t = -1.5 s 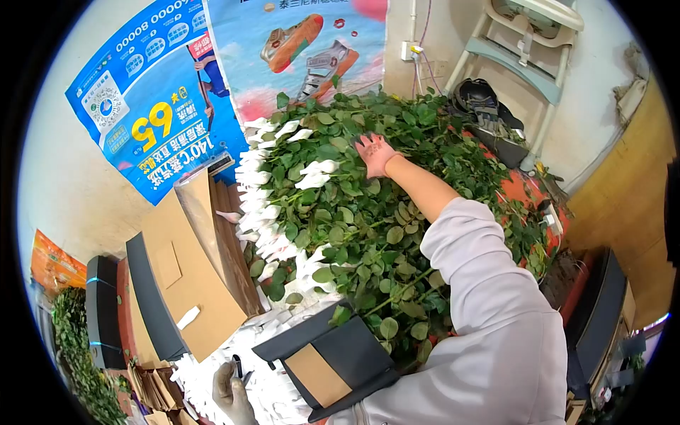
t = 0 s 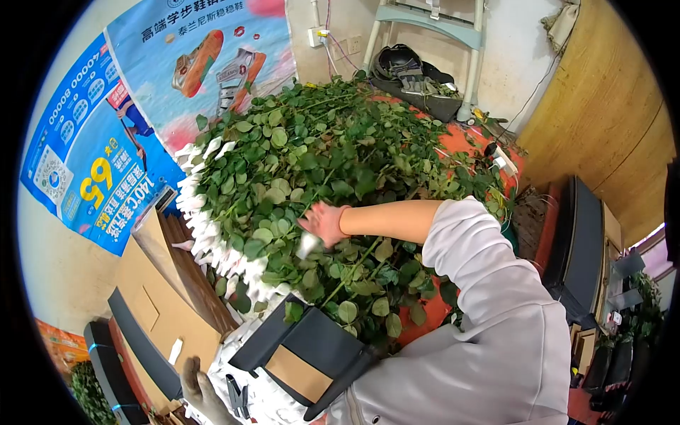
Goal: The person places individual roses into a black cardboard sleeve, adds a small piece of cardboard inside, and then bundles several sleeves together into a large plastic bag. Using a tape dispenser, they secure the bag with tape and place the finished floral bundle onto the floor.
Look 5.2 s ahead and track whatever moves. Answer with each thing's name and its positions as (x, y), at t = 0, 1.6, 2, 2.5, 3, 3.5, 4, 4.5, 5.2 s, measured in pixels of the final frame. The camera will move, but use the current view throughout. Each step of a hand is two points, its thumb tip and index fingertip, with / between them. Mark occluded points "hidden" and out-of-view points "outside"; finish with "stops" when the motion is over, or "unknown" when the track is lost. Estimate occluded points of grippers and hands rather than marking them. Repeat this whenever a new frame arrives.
rose with white net sleeve: (310, 242) (222, 222) outside (309, 383) (323, 375) (325, 381) (332, 376) (329, 370) (325, 363)
left hand: (198, 370)/(188, 358) (187, 214)/(213, 208) (215, 364)/(220, 349) (273, 406)/(262, 394) (293, 386)/(289, 372) (288, 381)/(285, 370) (291, 382)/(290, 372) (333, 403)/(322, 391) (326, 390)/(321, 389)
right hand: (326, 238)/(300, 217) (260, 197)/(258, 193) outside (325, 351)/(342, 353) (348, 362)/(341, 362) (353, 361)/(331, 364) (347, 357)/(327, 361) (319, 332)/(290, 328) (224, 175)/(217, 170)

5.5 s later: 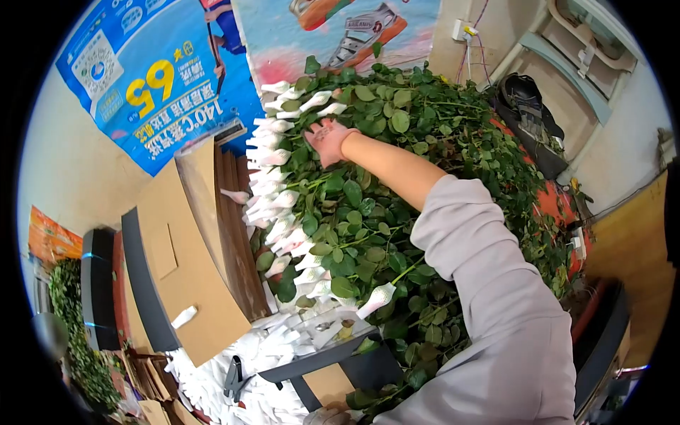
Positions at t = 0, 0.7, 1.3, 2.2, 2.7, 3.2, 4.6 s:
bunch of netted roses: (329, 154) (322, 52) (329, 204) (329, 204) (329, 204) hidden hidden
rose with white net sleeve: hidden hidden (368, 113) (409, 79) (360, 259) (360, 259) hidden
rose with white net sleeve: hidden hidden (330, 105) (330, 105) (330, 105) (343, 52) (351, 273)
left hand: (352, 424)/(349, 423) (357, 423)/outside (360, 424)/outside outside outside (351, 212)/(335, 201) (307, 181)/(297, 177)
right hand: (323, 155)/(310, 133) (348, 64)/(338, 39) (368, 98)/(355, 87) (458, 116)/(448, 91) (338, 163)/(328, 154) (394, 85)/(379, 53) (434, 237)/(413, 215)

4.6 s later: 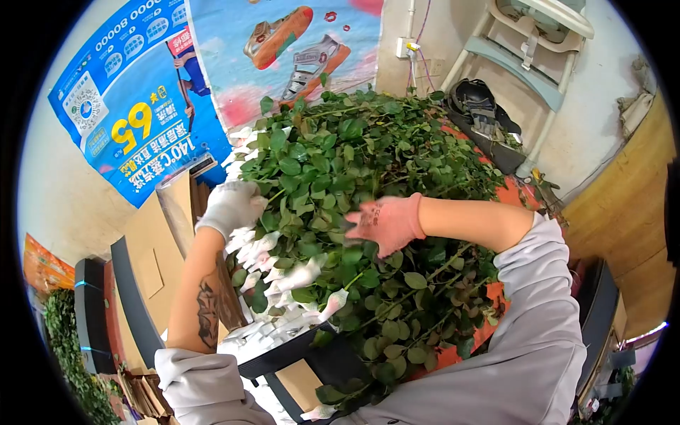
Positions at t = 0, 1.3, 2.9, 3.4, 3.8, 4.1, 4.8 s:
rose with white net sleeve: (335, 404) (335, 404) (335, 404) (335, 404) (335, 398) (360, 384) (326, 369)
bunch of five pink roses: hidden (285, 124) (538, 72) (606, 107) (599, 115) (626, 171) (649, 260)
left hand: (259, 201)/(253, 199) (285, 236)/(284, 215) (300, 218)/(282, 185) (283, 210)/(272, 182) (316, 424)/(306, 410) (350, 413)/(342, 401) (311, 406)/(308, 395)
right hand: (368, 236)/(347, 220) (301, 113)/(299, 99) (559, 66)/(559, 54) (635, 107)/(635, 95) (616, 139)/(614, 121) (648, 165)/(649, 142) unknown

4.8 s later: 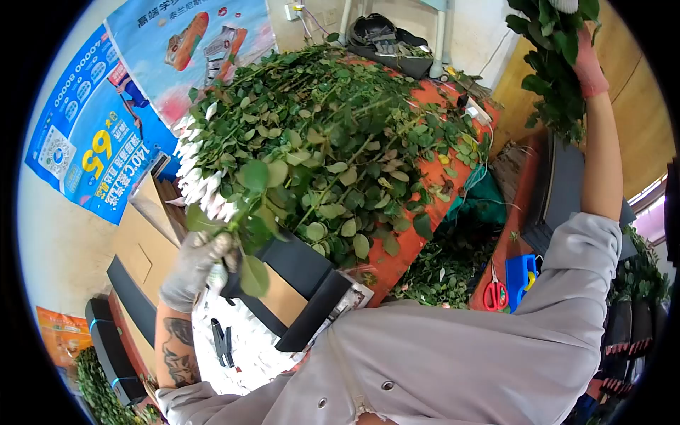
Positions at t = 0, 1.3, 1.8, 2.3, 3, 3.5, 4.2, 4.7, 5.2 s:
bunch of five pink roses: (555, 64) (272, 275) (292, 282) (287, 285) (269, 271) (282, 270) (276, 269) (282, 267) (287, 264)
left hand: (225, 231)/(234, 241) (258, 309)/(234, 291) (254, 299)/(251, 290) (245, 291)/(251, 287) (260, 329)/(254, 324) (271, 331)/(268, 329) (293, 331)/(288, 320) (268, 317)/(259, 314) (268, 324)/(260, 330)
right hand: (554, 23)/(552, 6) (278, 251)/(253, 235) (287, 262)/(276, 254) (274, 241)/(261, 238) (294, 301)/(286, 295) (301, 296)/(300, 292) (289, 293)/(288, 291) (293, 290)/(292, 288) (293, 287)/(291, 285)

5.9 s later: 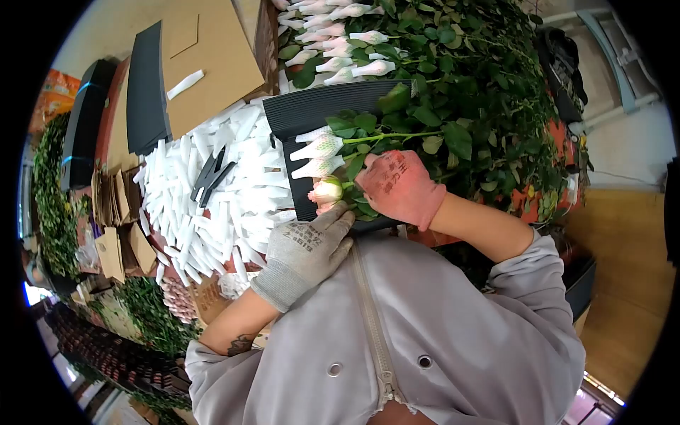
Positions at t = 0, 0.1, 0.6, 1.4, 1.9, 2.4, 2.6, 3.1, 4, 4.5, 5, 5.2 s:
bunch of five pink roses: (374, 151) (372, 154) (367, 154) (369, 170) (373, 172) (370, 169) (370, 168) (378, 165) (374, 159) (374, 161) stops
left hand: (348, 243)/(348, 214) (348, 242)/(346, 214) (345, 225)/(335, 196) (251, 178)/(250, 166) (335, 208)/(328, 179) (330, 206)/(330, 181) (300, 169)/(301, 149) (243, 169)/(240, 155) (335, 192)/(326, 165) (334, 192)/(327, 166) (335, 192)/(328, 166) (282, 159)/(282, 160)
right hand: (371, 190)/(372, 186) (370, 190)/(371, 188) (362, 179)/(351, 163) (361, 171)/(346, 156) (361, 173)/(348, 146) (352, 162)/(341, 141) (352, 154)/(342, 139) (355, 150)/(344, 140) (356, 151)/(350, 131) (357, 145)/(354, 131) (348, 142)/(347, 133) (345, 141)/(343, 135)

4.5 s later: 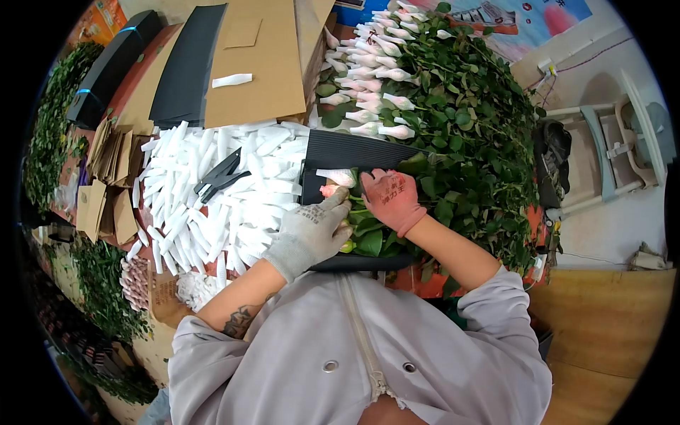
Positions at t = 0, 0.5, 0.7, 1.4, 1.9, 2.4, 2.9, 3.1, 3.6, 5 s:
bunch of five pink roses: (382, 210) (382, 214) (380, 212) (379, 212) (373, 213) (373, 211) (371, 204) stops
left hand: (346, 227)/(344, 204) (347, 227)/(345, 204) (306, 185)/(304, 186) (310, 174)/(307, 182) (265, 196)/(256, 177) (335, 214)/(332, 192) (315, 227)/(311, 229) (321, 229)/(313, 229) (326, 225)/(319, 228) (326, 231)/(330, 221)
right hand: (369, 193)/(370, 181) (362, 188)/(363, 180) (363, 187)/(362, 181) (365, 189)/(365, 174) (369, 187)/(369, 183) (375, 190)/(374, 182) (366, 236)/(363, 217) (363, 236)/(360, 216) (363, 238)/(357, 214) (366, 250)/(364, 228)

